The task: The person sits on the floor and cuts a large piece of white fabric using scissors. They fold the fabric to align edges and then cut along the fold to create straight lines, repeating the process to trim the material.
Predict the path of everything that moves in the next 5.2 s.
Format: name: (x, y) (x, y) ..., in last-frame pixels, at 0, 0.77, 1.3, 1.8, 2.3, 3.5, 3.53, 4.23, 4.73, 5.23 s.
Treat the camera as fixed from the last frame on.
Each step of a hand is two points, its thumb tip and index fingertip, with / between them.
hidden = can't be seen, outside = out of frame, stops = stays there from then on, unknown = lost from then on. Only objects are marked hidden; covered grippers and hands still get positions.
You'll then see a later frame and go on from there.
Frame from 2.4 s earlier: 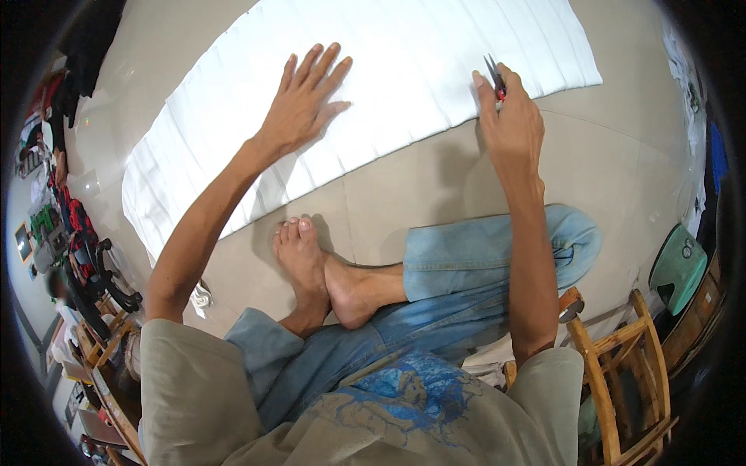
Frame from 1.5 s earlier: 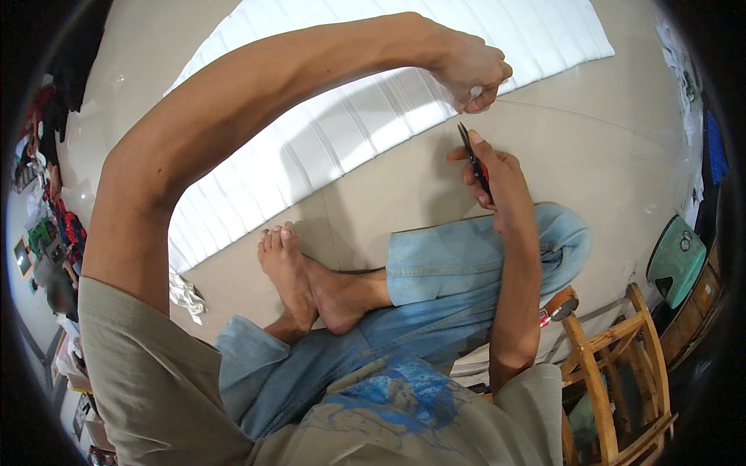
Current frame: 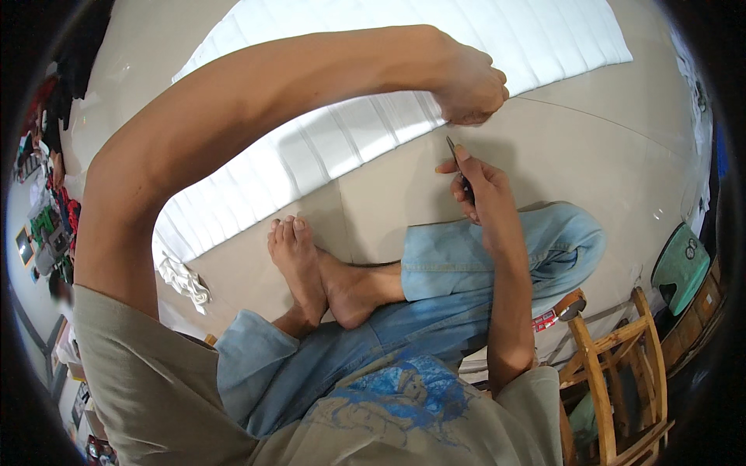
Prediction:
white ribbed fabric: (361, 107) (354, 103) (355, 103) (339, 130) (331, 125) (332, 125) (333, 124) (322, 136) (337, 125) (336, 128)
red and black thread snips: (462, 172) (454, 159) (455, 161) (432, 203) (424, 178) (417, 176) (418, 175) (430, 201) (425, 181) (423, 180)
left hand: (447, 111)/(448, 117) (459, 114)/(461, 120) (455, 115)/(455, 114) (423, 131)/(428, 136) (427, 121)/(428, 127) (429, 121)/(431, 123) (428, 121)/(431, 123) (412, 133)/(414, 126) (459, 117)/(468, 115) (453, 120)/(473, 114)
right hand: (462, 148)/(443, 176) (453, 134)/(438, 163) (453, 134)/(439, 163) (437, 179)/(416, 201) (420, 155)/(406, 181) (415, 154)/(404, 181) (415, 154)/(403, 181) (431, 179)/(413, 199) (423, 157)/(408, 184) (420, 155)/(408, 181)

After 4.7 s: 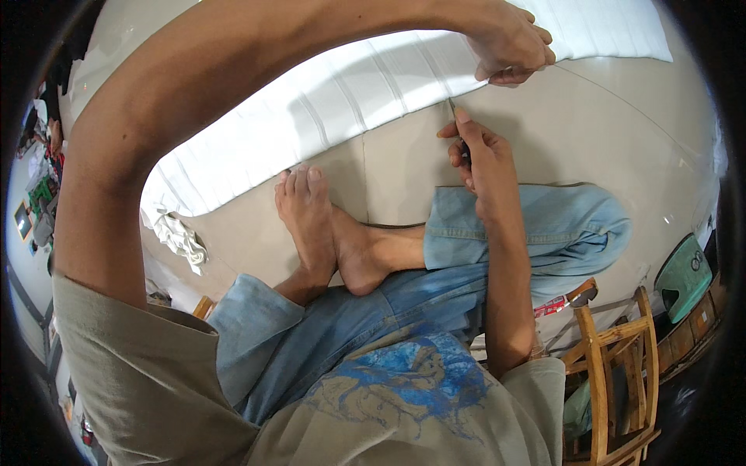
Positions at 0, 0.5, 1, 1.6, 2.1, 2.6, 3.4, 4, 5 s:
white ribbed fabric: (367, 70) (366, 72) (367, 67) (369, 29) (390, 67) (400, 45) (394, 49) outside (351, 15)
red and black thread snips: (462, 139) (459, 137) (465, 145) (526, 22) (545, 131) (515, 120) (510, 115) hidden (569, 4)
left hand: (502, 78)/(510, 78) (497, 78)/(516, 77) (500, 74)/(532, 76) (334, 49)/outside (506, 61)/(531, 81) (508, 58)/(508, 65) (509, 60)/(507, 66) (414, 42)/outside (319, 65)/(304, 20)
right hand: (462, 112)/(442, 139) (459, 109)/(441, 137) (467, 119)/(451, 145) (507, 21)/(538, 8) (562, 104)/(525, 122) (515, 88)/(495, 118) (510, 86)/(494, 119) (639, 6)/(656, 29) (555, 1)/(580, 3)

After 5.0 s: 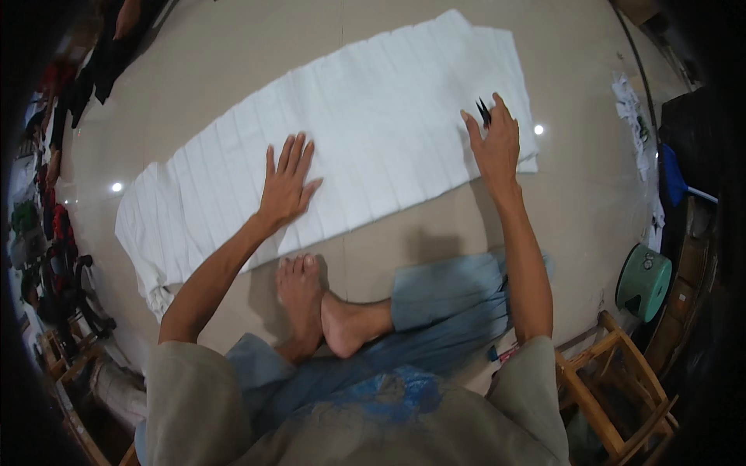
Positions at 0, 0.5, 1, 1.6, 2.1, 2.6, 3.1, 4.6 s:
white ribbed fabric: (344, 146) (384, 134) (367, 181) (372, 177) (374, 177) (370, 179) (364, 178) (371, 178)
red and black thread snips: (485, 115) (514, 165) (454, 228) (440, 217) (437, 215) (438, 215) (471, 179) (438, 215)
left hand: (316, 179)/(309, 143) (362, 162)/(391, 145) (432, 177)/(440, 192) (430, 184)/(437, 184) (443, 175)/(442, 185) (429, 180)/(438, 182) (413, 127)/(420, 115) (444, 185)/(443, 183)
right hand: (474, 117)/(493, 111) (522, 133)/(510, 163) (459, 210)/(439, 226) (445, 201)/(426, 220) (441, 201)/(427, 222) (441, 205)/(428, 228) (451, 174)/(449, 187) (443, 199)/(427, 222)

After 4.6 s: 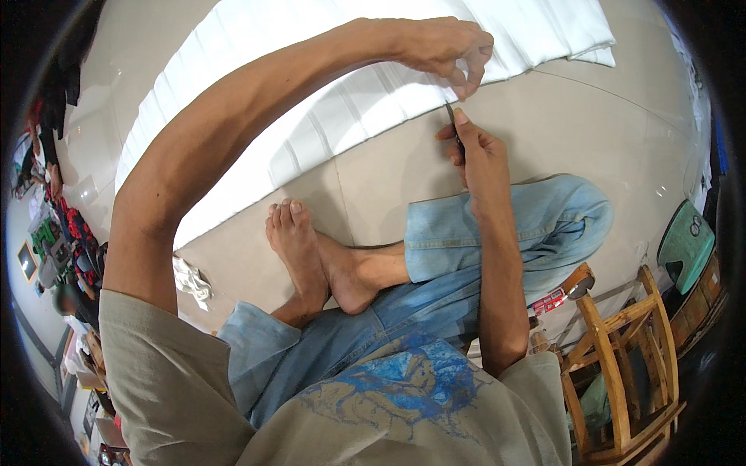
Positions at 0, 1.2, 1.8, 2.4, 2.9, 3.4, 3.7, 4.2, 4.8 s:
white ribbed fabric: (356, 91) (339, 104) (337, 106) (372, 105) (351, 101) (354, 94) (353, 93) (351, 94) (342, 108)
red and black thread snips: (456, 133) (426, 148) (421, 146) (516, 132) (452, 152) (450, 129) (450, 130) (451, 131) (430, 158)
left hand: (460, 92)/(459, 88) (421, 99)/(428, 100) (425, 98)/(430, 102) (476, 69)/(490, 72) (439, 90)/(455, 95) (448, 93)/(446, 90) (446, 92)/(447, 91) (449, 88)/(445, 91) (418, 104)/(420, 108)
right hand: (460, 111)/(440, 143) (427, 130)/(412, 155) (422, 129)/(409, 158) (531, 111)/(492, 124) (458, 127)/(435, 158) (455, 109)/(439, 143) (454, 109)/(438, 141) (453, 112)/(440, 141) (434, 136)/(416, 166)

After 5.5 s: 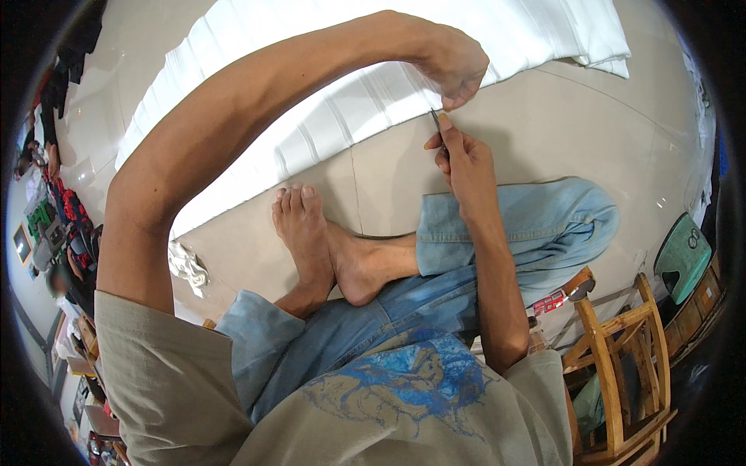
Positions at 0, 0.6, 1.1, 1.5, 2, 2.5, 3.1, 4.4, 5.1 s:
red and black thread snips: (441, 136) (452, 152) (461, 160) (456, 150) (453, 143) (449, 139) (449, 140) (442, 140) (446, 147)
left hand: (442, 94)/(448, 99) (434, 95)/(442, 102) (444, 91)/(451, 92) (453, 94)/(467, 97) (456, 92)/(462, 94) (465, 94)/(464, 98) (465, 96)/(463, 96) (462, 90)/(462, 93) (458, 92)/(464, 95)
right hand: (444, 119)/(431, 149) (460, 134)/(439, 165) (468, 143)/(445, 168) (463, 130)/(441, 161) (459, 125)/(438, 155) (455, 122)/(437, 154) (454, 122)/(438, 153) (448, 127)/(432, 157) (451, 129)/(436, 162)

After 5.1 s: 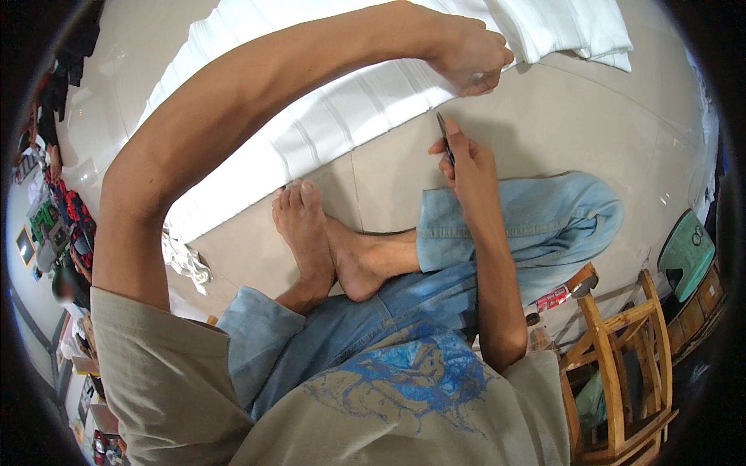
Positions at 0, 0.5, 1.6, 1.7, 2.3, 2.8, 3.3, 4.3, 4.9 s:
white ribbed fabric: (361, 91) (353, 97) (368, 82) (365, 82) (364, 84) (350, 108) (365, 88) (365, 91) (350, 117)
red and black thread snips: (446, 141) (456, 158) (464, 128) (462, 127) (459, 128) (460, 153) (452, 137) (451, 133) (456, 158)
left hand: (458, 85)/(464, 89) (442, 91)/(441, 95) (458, 83)/(462, 85) (458, 83)/(462, 84) (457, 85)/(462, 85) (424, 92)/(429, 100) (457, 88)/(464, 88) (457, 88)/(464, 89) (421, 102)/(432, 111)
right hand: (451, 123)/(436, 157) (464, 137)/(439, 166) (468, 106)/(452, 138) (466, 106)/(450, 137) (461, 107)/(449, 137) (467, 134)/(446, 164) (455, 119)/(441, 152) (455, 117)/(443, 152) (463, 141)/(443, 172)

